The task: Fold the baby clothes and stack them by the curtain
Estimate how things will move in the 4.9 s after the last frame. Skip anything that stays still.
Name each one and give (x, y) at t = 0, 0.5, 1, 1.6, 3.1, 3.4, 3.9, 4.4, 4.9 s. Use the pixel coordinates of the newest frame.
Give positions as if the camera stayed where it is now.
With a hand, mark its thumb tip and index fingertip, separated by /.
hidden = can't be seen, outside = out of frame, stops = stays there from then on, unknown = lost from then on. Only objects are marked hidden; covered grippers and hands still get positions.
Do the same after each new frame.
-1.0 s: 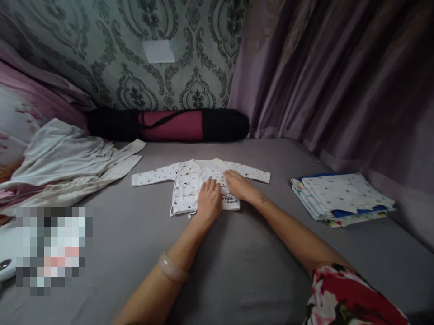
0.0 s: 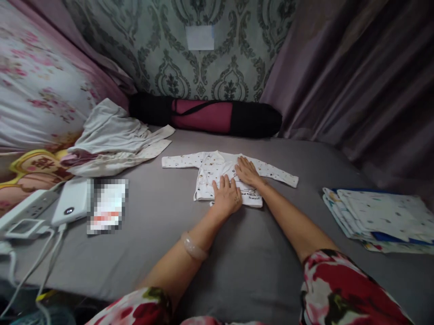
left hand: (239, 189)/(233, 179) (212, 179)/(215, 173) (195, 180)/(194, 181) (195, 185)/(194, 187) (197, 187)/(195, 191) (207, 184)/(210, 177) (213, 186)/(212, 178) (213, 187)/(211, 175) (222, 191)/(225, 189)
right hand: (236, 166)/(237, 159) (235, 200)/(234, 186) (235, 204)/(227, 202) (219, 175)/(218, 179) (201, 180)/(203, 171) (212, 163)/(212, 159) (211, 160)/(215, 154) (214, 157)/(215, 151) (229, 167)/(232, 160)

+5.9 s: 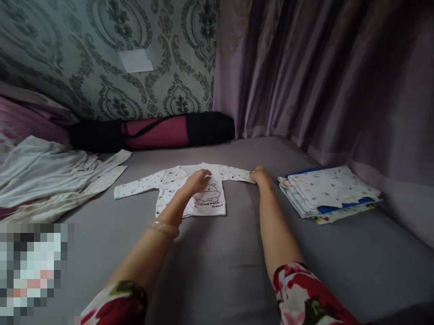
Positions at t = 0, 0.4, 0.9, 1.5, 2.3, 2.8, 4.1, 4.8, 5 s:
left hand: (208, 178)/(212, 176) (221, 174)/(221, 168) (226, 176)/(221, 166) (225, 171)/(220, 163) (202, 162)/(200, 161) (188, 168)/(186, 164) (185, 201)/(185, 193) (181, 202)/(181, 194) (181, 203)/(181, 197)
right hand: (252, 173)/(253, 171) (252, 163)/(252, 162) (254, 164)/(252, 165) (246, 156)/(244, 156) (230, 151)/(226, 150) (217, 167)/(214, 163) (208, 173)/(212, 165) (189, 175)/(193, 167) (181, 179)/(185, 170)

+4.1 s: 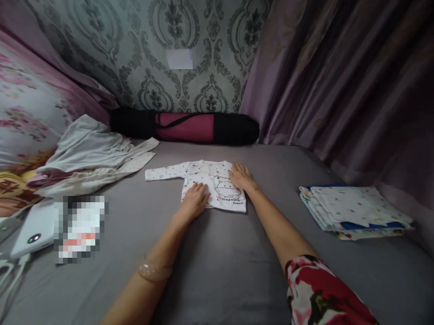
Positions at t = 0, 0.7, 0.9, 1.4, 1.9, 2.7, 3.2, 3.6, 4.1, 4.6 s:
left hand: (208, 194)/(208, 187) (205, 194)/(204, 187) (205, 195)/(204, 189) (190, 190)/(197, 185) (181, 186)/(186, 182) (154, 173)/(149, 173) (151, 163)/(149, 162) (159, 148)/(160, 147) unknown
right hand: (230, 172)/(233, 165) (212, 171)/(216, 164) (205, 174)/(208, 166) (197, 172)/(200, 165) (197, 172)/(200, 166) (191, 168)/(192, 168) (186, 171)/(187, 163) (184, 173)/(186, 165) (214, 164)/(210, 163) (217, 162)/(211, 163)

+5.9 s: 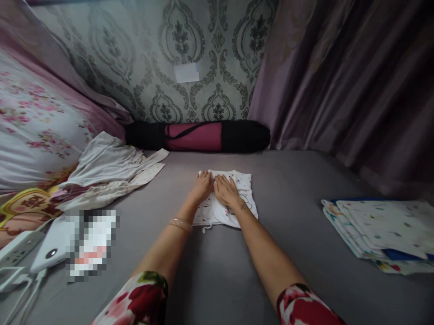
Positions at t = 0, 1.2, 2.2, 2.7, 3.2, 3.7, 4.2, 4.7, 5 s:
left hand: (213, 180)/(213, 174) (201, 179)/(201, 173) (219, 181)/(217, 173) (217, 182)/(214, 173) (215, 182)/(213, 174) (212, 182)/(208, 174) (218, 196)/(214, 183) (219, 216)/(217, 200) (218, 223)/(217, 206)
right hand: (215, 185)/(214, 176) (231, 181)/(233, 176) (223, 181)/(221, 173) (221, 184)/(218, 176) (219, 185)/(216, 176) (231, 181)/(232, 173) (228, 193)/(229, 181) (223, 214)/(220, 199) (222, 223)/(219, 206)

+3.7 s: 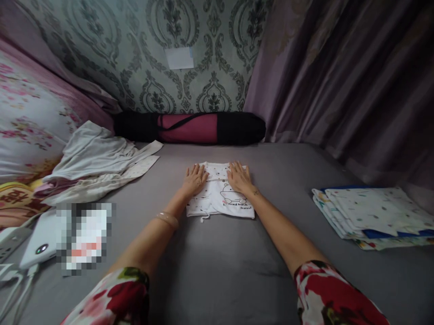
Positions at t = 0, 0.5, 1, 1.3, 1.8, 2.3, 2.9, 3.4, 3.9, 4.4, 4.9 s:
white printed long-sleeved baby shirt: (220, 190) (220, 190) (220, 190) (220, 190) (220, 190) (219, 190) (220, 189) (219, 189) (219, 189) (220, 188) (220, 178)
left hand: (208, 174)/(204, 166) (215, 187)/(210, 175) (217, 206)/(214, 192) (216, 213)/(214, 197) (203, 220)/(201, 207) (204, 224)/(199, 218) (196, 204)/(200, 195) (193, 219)/(193, 214) (190, 212)/(192, 212) (197, 210)/(194, 203) (197, 176)/(198, 175)
right hand: (227, 173)/(228, 165) (225, 184)/(225, 173) (220, 204)/(217, 191) (219, 213)/(216, 197) (227, 213)/(221, 198) (250, 219)/(246, 216) (250, 218)/(247, 216) (255, 219)/(249, 216) (253, 212)/(250, 214) (252, 205)/(249, 208) (245, 176)/(241, 173)

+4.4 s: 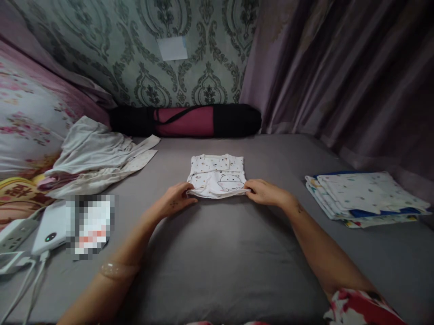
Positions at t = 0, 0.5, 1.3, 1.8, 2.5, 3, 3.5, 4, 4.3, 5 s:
white printed long-sleeved baby shirt: (217, 177) (217, 168) (218, 165) stops
left hand: (195, 198)/(193, 192) (195, 167)/(196, 166) (197, 158)/(197, 158) (196, 156)/(195, 158) (216, 163)/(216, 159) (218, 166)/(212, 159) (208, 162)/(205, 157) (210, 161)/(210, 156) (213, 164)/(212, 158) (209, 163)/(205, 157)
right hand: (248, 192)/(245, 194) (241, 165)/(238, 162) (240, 157)/(241, 155) (240, 156)/(242, 158) (219, 164)/(217, 157) (219, 168)/(219, 158) (211, 164)/(210, 156) (213, 162)/(211, 155) (214, 165)/(214, 158) (222, 162)/(225, 155)

